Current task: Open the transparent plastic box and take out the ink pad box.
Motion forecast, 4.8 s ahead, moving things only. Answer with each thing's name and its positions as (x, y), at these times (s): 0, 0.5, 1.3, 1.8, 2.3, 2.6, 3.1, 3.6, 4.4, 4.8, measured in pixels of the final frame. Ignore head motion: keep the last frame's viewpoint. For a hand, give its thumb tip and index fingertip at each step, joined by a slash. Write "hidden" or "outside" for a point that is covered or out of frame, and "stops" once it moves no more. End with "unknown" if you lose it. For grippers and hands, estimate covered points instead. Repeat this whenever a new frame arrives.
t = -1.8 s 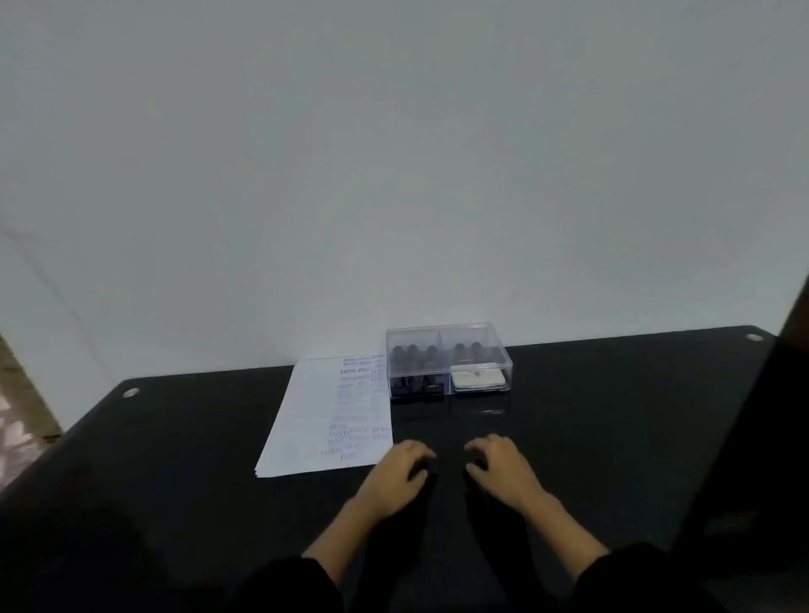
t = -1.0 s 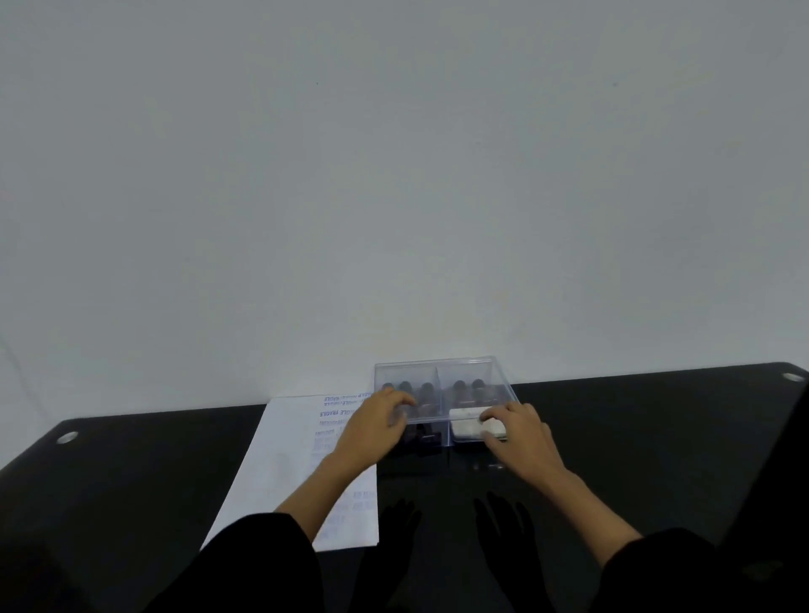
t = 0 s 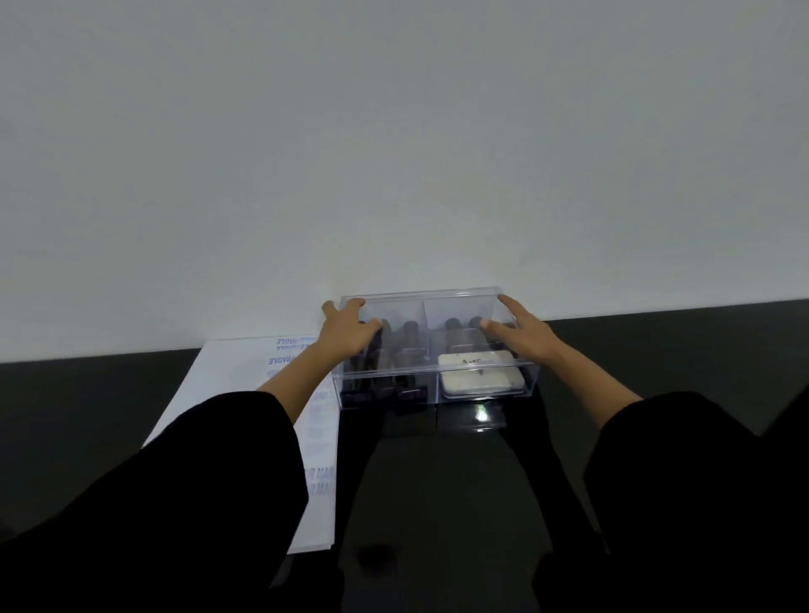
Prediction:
transparent plastic compartment box: (432, 359) (436, 361) (496, 540) outside outside (493, 601) stops
transparent plastic lid: (430, 327) (433, 329) (500, 495) (505, 577) (503, 571) (506, 516) (468, 374) (442, 383) (445, 401) (447, 402)
Artline ink pad tin: (480, 374) (484, 377) (581, 557) outside outside outside stops
black rubber stamp with blue top: (478, 332) (479, 335) (560, 476) (585, 540) (571, 526) (567, 517) stops
left hand: (377, 316)/(362, 297) (382, 321)/(359, 301) (395, 464)/(360, 415) (398, 544)/(359, 478) (400, 542)/(367, 478) (367, 474)/(307, 404) (355, 348)/(337, 321) (359, 371)/(335, 349) (374, 385)/(351, 372) (370, 394)/(355, 381)
right hand: (478, 319)/(497, 293) (483, 324)/(496, 315) (585, 477)/(586, 431) (599, 548)/(601, 496) (594, 548)/(594, 491) (629, 461)/(606, 438) (581, 351)/(560, 329) (528, 372)/(509, 362) (530, 387)/(526, 373) (534, 389)/(527, 375)

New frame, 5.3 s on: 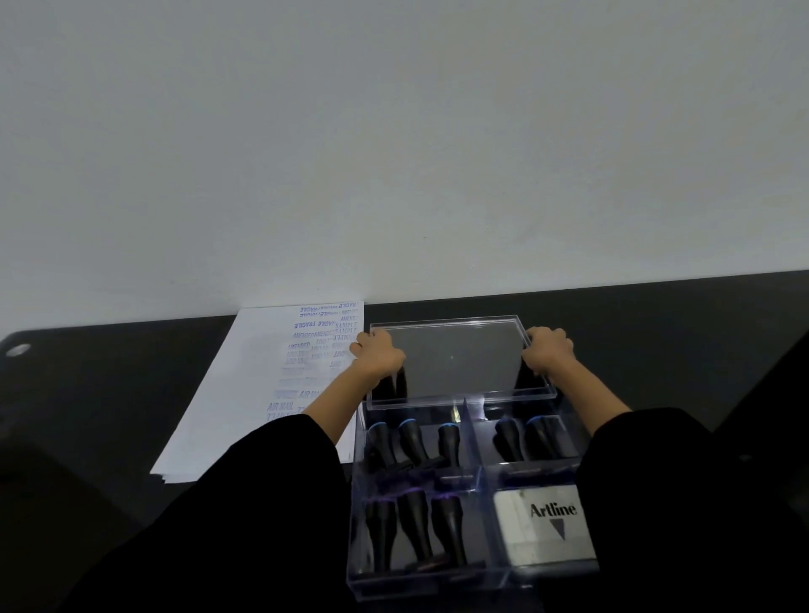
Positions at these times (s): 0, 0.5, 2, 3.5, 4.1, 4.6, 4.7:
Artline ink pad tin: (550, 525) (550, 525) (551, 525) (558, 513) (598, 532) outside outside
left hand: (390, 355)/(373, 330) (463, 356)/(469, 342) (521, 503)/(526, 483) (546, 500)/(536, 460) outside/(592, 467) outside/(569, 612) outside/(567, 612)
right hand: (531, 348)/(529, 335) (558, 356)/(539, 340) (562, 497)/(595, 484) (574, 467)/(583, 436) (627, 478)/(620, 445) outside/(593, 598) outside/(594, 604)

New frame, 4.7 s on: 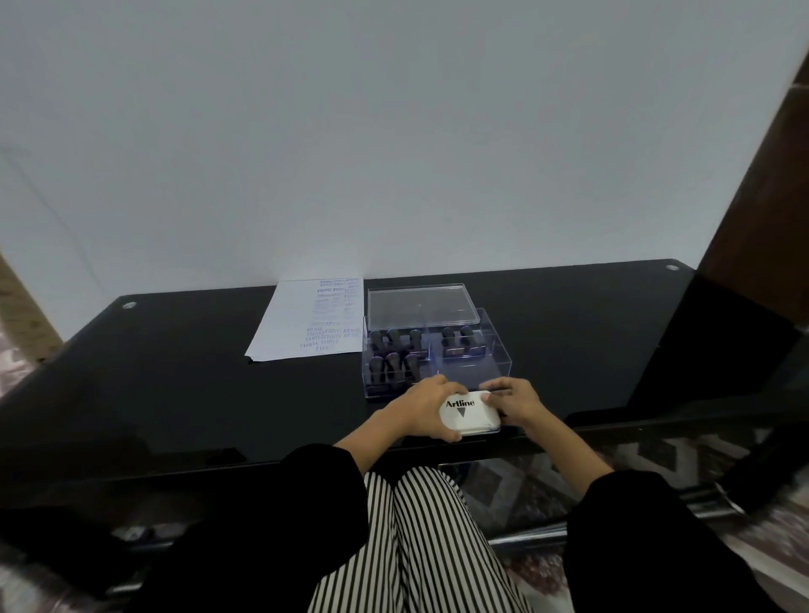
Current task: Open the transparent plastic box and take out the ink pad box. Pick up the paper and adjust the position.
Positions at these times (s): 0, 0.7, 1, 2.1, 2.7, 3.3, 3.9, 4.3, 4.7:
Artline ink pad tin: (468, 413) (459, 413) (455, 405) (465, 397) (454, 379) stops
left hand: (459, 437)/(464, 389) (453, 398)/(450, 395) (426, 379)/(424, 378) (433, 369)/(423, 376) (400, 333)/(395, 344) (279, 299)/(282, 291) (289, 317)/(275, 308) (283, 307)/(273, 313) (282, 306)/(269, 305)
right hand: (483, 398)/(480, 392) (474, 415)/(468, 393) (482, 381)/(479, 379) (486, 371)/(489, 381) (467, 311)/(475, 322) (333, 294)/(342, 279) (339, 311)/(353, 308) (346, 310)/(355, 308) (341, 318)/(359, 304)

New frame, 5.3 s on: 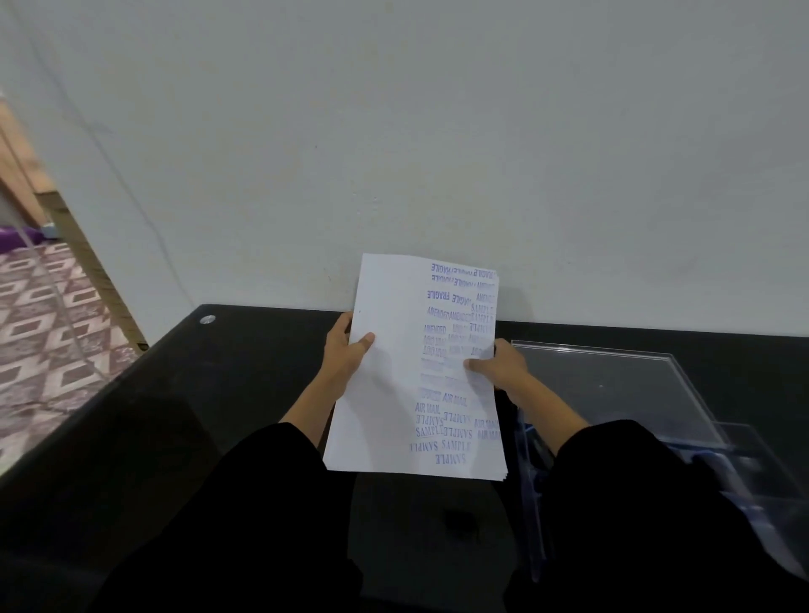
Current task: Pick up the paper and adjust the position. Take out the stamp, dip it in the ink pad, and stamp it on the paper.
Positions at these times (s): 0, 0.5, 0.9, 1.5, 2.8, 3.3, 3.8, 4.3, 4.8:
stack of stamped white paper: (421, 367) (416, 422) (416, 489) (420, 518) (424, 513) (404, 493) stops
black rubber stamp with blue top: hidden hidden hidden hidden hidden hidden hidden (688, 462) (705, 422)
left hand: (371, 334)/(362, 316) (355, 379)/(354, 364) (352, 451)/(349, 426) (349, 494)/(358, 456) (397, 472)/(390, 424) (640, 419)/(634, 370) (694, 455)/(678, 405) (682, 458)/(662, 417) (696, 453)/(677, 403)
right hand: (466, 362)/(483, 350) (486, 398)/(493, 376) (502, 460)/(497, 438) (495, 551)/(492, 508) (485, 525)/(479, 478) (703, 435)/(685, 398) (722, 463)/(716, 443) (715, 456)/(714, 433) (726, 430)/(720, 406)

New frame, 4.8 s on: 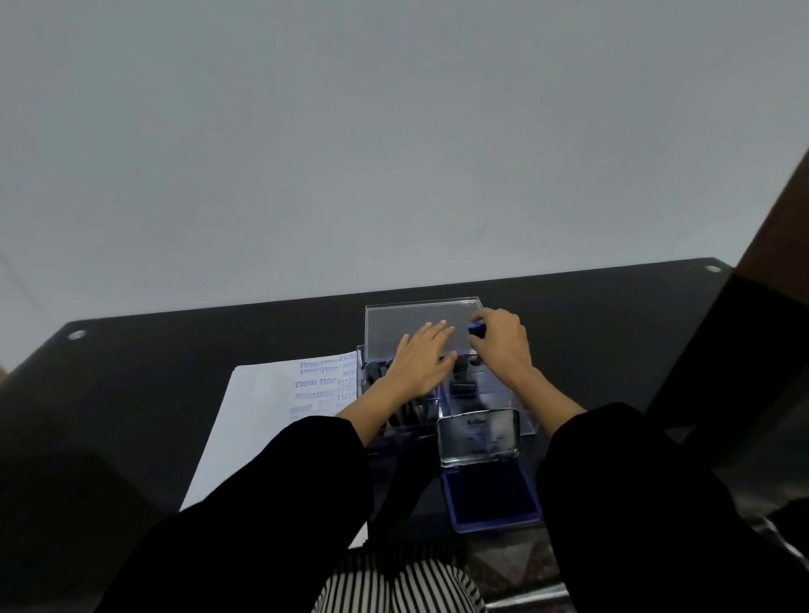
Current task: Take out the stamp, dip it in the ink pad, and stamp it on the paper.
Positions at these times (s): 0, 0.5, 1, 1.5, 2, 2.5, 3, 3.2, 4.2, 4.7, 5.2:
black rubber stamp with blue top: (479, 335) (493, 382) (480, 468) (473, 481) (470, 481) (470, 484) (470, 480) stops
left hand: (454, 350)/(450, 323) (431, 412)/(433, 374) (416, 514)/(416, 464) (413, 541)/(411, 468) (410, 518)/(408, 497) (409, 547)/(410, 470) (413, 541)/(410, 475) (413, 539)/(410, 474) (412, 541)/(410, 475) (413, 528)/(409, 480) (411, 519)/(405, 487)
right hand: (474, 333)/(474, 320) (482, 384)/(484, 356) (462, 477)/(463, 448) (464, 481)/(465, 470) (468, 482)/(466, 487) (467, 486)/(464, 488) (466, 483)/(464, 487) (466, 482)/(464, 486) (471, 476)/(465, 483) (473, 482)/(469, 478) (475, 486)/(472, 487)

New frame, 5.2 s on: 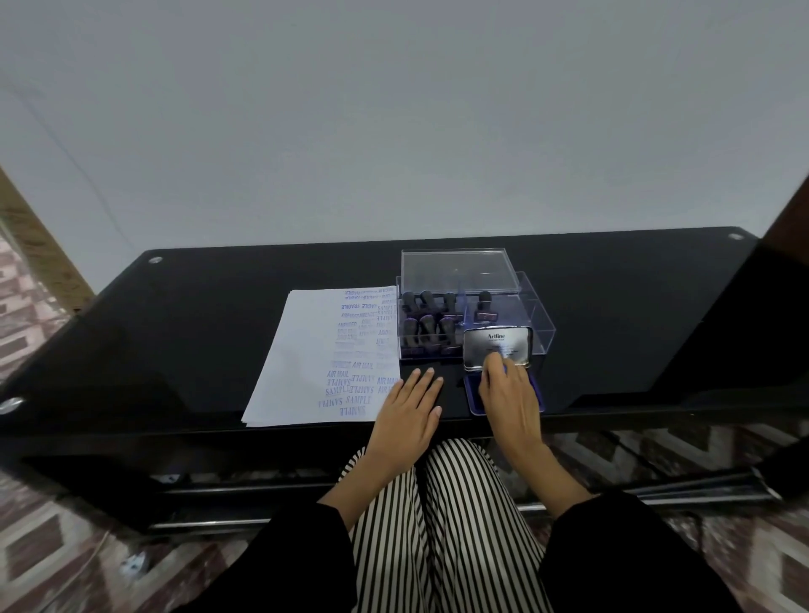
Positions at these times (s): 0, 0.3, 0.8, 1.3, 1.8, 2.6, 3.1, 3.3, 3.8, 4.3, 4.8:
black rubber stamp with blue top: (488, 377) (487, 375) (488, 374) (393, 285) (337, 265) (327, 283) stops
left hand: (439, 398)/(433, 385) (440, 398)/(435, 386) (441, 389)/(439, 363) (346, 297)/(351, 285) (319, 294)/(310, 277) (322, 302)/(310, 284) stops
right hand: (491, 386)/(489, 381) (492, 384)/(490, 380) (486, 371)/(488, 374) (388, 275)/(397, 278) (324, 263)/(334, 257) (318, 276)/(325, 272) stops

